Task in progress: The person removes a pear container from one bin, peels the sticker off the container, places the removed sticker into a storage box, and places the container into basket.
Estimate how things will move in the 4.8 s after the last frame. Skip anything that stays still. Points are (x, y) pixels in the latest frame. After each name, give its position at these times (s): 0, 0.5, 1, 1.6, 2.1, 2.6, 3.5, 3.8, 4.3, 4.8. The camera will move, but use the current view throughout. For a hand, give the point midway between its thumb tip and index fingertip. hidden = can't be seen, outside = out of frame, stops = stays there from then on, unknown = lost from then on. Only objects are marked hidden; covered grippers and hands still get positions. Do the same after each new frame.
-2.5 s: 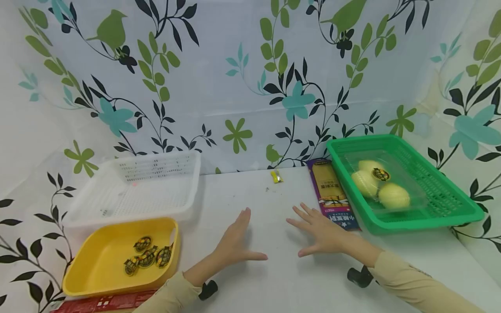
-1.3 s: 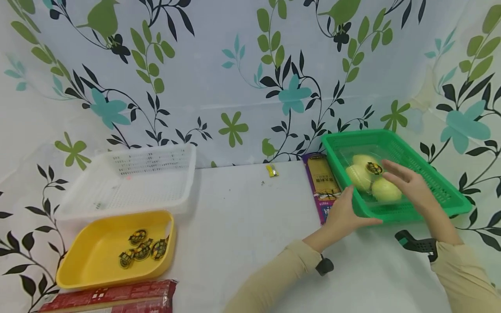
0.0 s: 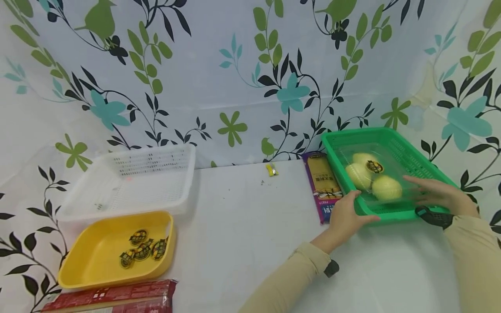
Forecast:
clear plastic container of pears: (377, 175) (377, 174) (381, 174) (380, 171) (376, 168) (374, 163) (375, 164) (375, 162) stops
black and gold fruit sticker: (374, 166) (374, 166) (378, 165) (375, 161) (373, 158) (371, 156) (372, 157) (373, 155) (374, 153) (376, 150)
right hand: (403, 178) (391, 185) (400, 192) (407, 186) (399, 182) (395, 175) (401, 169) (404, 171) (403, 170) (409, 174)

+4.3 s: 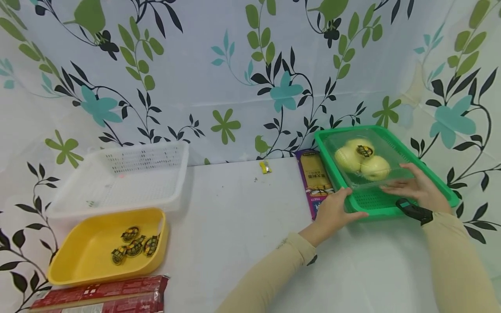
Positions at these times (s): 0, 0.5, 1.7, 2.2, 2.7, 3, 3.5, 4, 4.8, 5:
clear plastic container of pears: (366, 158) (368, 157) (355, 155) (339, 171) (321, 185) (311, 191) (295, 200) (270, 212) (255, 231) (254, 233)
black and gold fruit sticker: (364, 150) (366, 147) (357, 145) (341, 158) (326, 175) (315, 181) (297, 192) (271, 204) (256, 221) (254, 223)
left hand: (354, 201) (353, 200) (289, 173) (278, 173) (267, 177) (261, 185) (246, 204) (226, 220) (213, 245) (211, 247)
right hand: (392, 168) (398, 172) (387, 167) (373, 171) (358, 178) (343, 178) (330, 179) (307, 194) (289, 213) (288, 214)

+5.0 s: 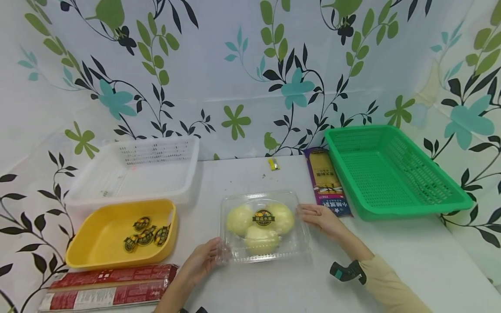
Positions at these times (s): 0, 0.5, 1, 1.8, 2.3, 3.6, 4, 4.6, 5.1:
right hand: (296, 210) (297, 213) (299, 217) (273, 193) (251, 212) (255, 220) (256, 220) (259, 219) (264, 219)

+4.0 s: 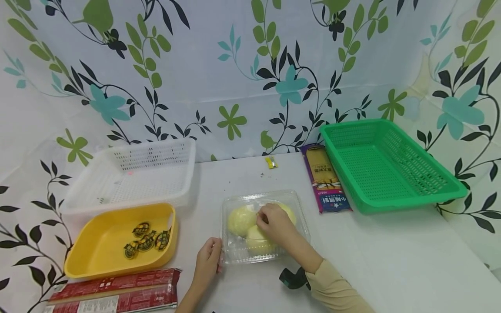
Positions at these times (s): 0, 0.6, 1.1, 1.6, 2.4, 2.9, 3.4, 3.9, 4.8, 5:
black and gold fruit sticker: (264, 218) (265, 217) (266, 214) (267, 215) (271, 214) (276, 210) (277, 211) (275, 207) (249, 203) (234, 202)
left hand: (218, 243) (218, 243) (219, 243) (218, 242) (218, 242) (218, 242) (218, 242) (218, 241) (178, 246) (154, 256)
right hand: (256, 219) (259, 219) (264, 218) (266, 216) (273, 211) (280, 208) (282, 207) (280, 202) (253, 195) (239, 196)

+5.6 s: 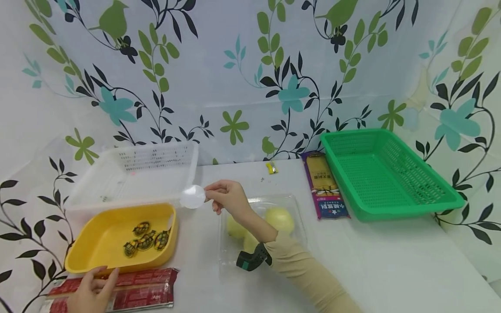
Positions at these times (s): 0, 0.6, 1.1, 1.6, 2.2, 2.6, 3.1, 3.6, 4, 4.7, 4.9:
black and gold fruit sticker: (193, 197) (157, 214) (141, 224) (143, 234) (147, 240) (156, 249) stops
left hand: (108, 268) (106, 264) (108, 262) (106, 265) (106, 264) (106, 264) (108, 263) (120, 257) (150, 237) (185, 223) (198, 228)
right hand: (201, 192) (168, 210) (151, 220) (151, 230) (151, 236) (152, 235) (155, 230) (189, 220) (218, 216) (291, 194) (297, 201)

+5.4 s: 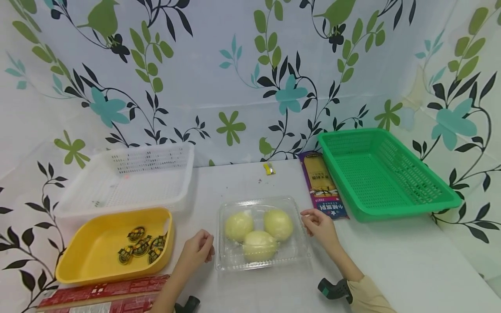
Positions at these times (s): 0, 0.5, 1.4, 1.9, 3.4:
clear plastic container of pears: (260, 232) (260, 232) (260, 233) (260, 232) (175, 177)
left hand: (209, 239) (213, 244) (215, 240) (214, 238) (130, 183)
right hand: (297, 216) (298, 219) (297, 222) (297, 221) (219, 176)

